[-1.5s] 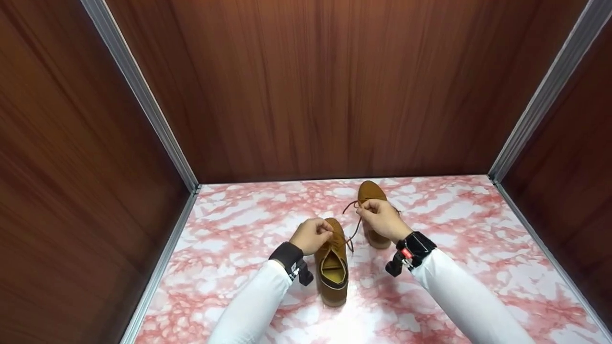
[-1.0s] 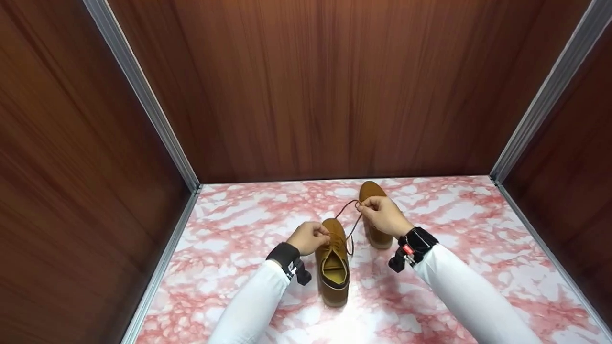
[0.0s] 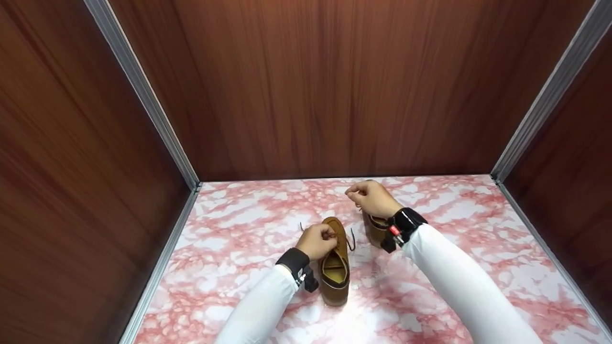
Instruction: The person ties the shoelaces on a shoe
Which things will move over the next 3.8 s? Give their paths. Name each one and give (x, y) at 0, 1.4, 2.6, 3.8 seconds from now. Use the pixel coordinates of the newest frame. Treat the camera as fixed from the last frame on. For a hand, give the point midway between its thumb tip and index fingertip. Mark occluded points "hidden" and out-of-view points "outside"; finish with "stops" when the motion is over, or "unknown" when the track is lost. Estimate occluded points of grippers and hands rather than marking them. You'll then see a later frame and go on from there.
right hand: (352, 192) (353, 246) (363, 247) (368, 235)

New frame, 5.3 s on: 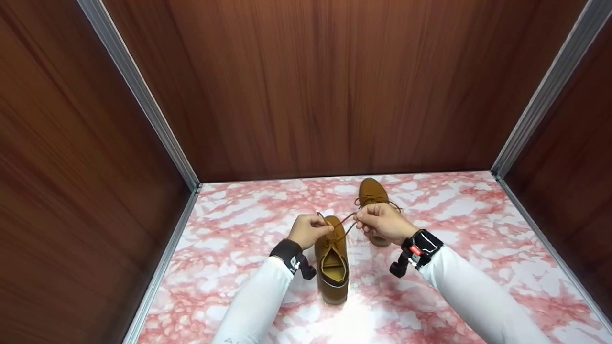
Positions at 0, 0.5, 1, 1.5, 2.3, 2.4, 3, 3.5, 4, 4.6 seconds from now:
left hand: (336, 225) (335, 227) (331, 232) (330, 233) (330, 233) (330, 233) (330, 233) (329, 233) (327, 231) (323, 216)
right hand: (360, 216) (350, 235) (349, 240) (360, 236) (357, 245) (357, 243) (362, 208) (363, 206) (357, 208) (358, 210)

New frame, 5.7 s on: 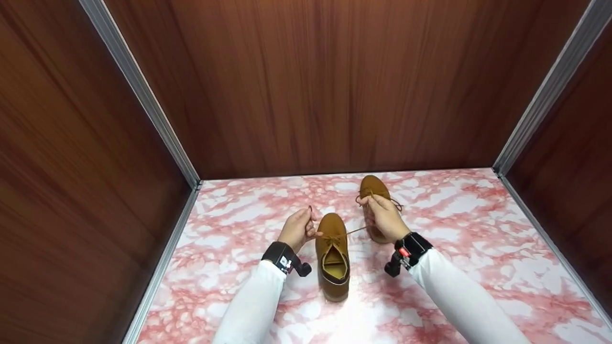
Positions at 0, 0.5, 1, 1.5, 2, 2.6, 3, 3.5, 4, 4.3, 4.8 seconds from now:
left hand: (317, 211) (313, 217) (309, 225) (311, 230) (313, 226) (315, 236) (315, 238) (317, 240) (320, 240) stops
right hand: (368, 198) (378, 201) (382, 206) (380, 209) (370, 213) (370, 217) (370, 215) (372, 213) (369, 209) (356, 197) (333, 198)

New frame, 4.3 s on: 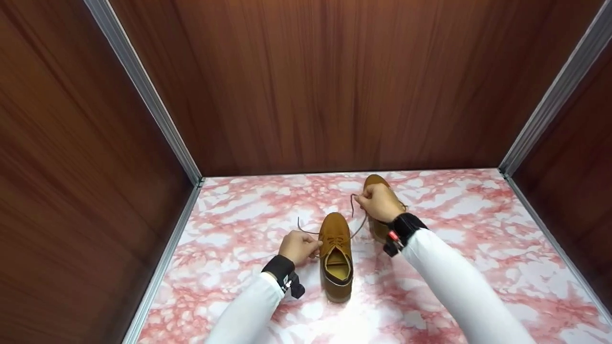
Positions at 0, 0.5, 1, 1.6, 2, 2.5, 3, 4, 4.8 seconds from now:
brown shoelace: (337, 241) (332, 239) (332, 239) (325, 240) (325, 240) (323, 240) (323, 239) (326, 240) (327, 242)
left hand: (324, 243) (325, 242) (324, 240) (325, 237) (327, 238) (315, 234) (312, 235) (317, 236) (323, 243)
right hand: (361, 198) (337, 198) (347, 225) (336, 247) (337, 252) (337, 242) (341, 240) (341, 235) (346, 231)

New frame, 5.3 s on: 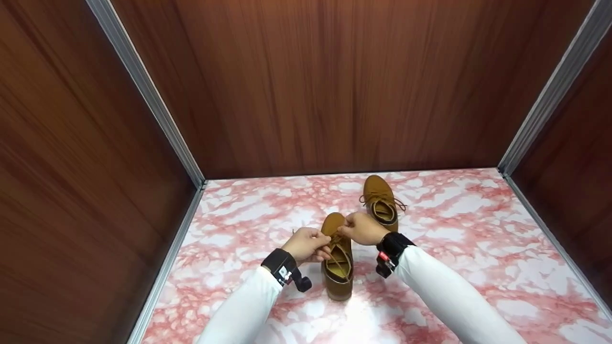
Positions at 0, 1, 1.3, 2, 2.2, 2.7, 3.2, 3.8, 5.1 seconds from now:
right hand: (347, 229) (350, 229) (350, 228) (361, 228) (362, 234) (351, 251) (350, 249) (351, 248) (348, 235)

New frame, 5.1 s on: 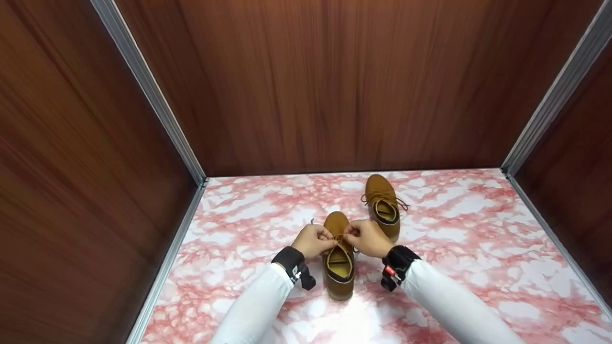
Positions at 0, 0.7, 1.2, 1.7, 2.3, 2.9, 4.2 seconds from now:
right hand: (349, 234) (348, 237) (348, 236) (351, 231) (350, 235) (350, 235) (346, 249)

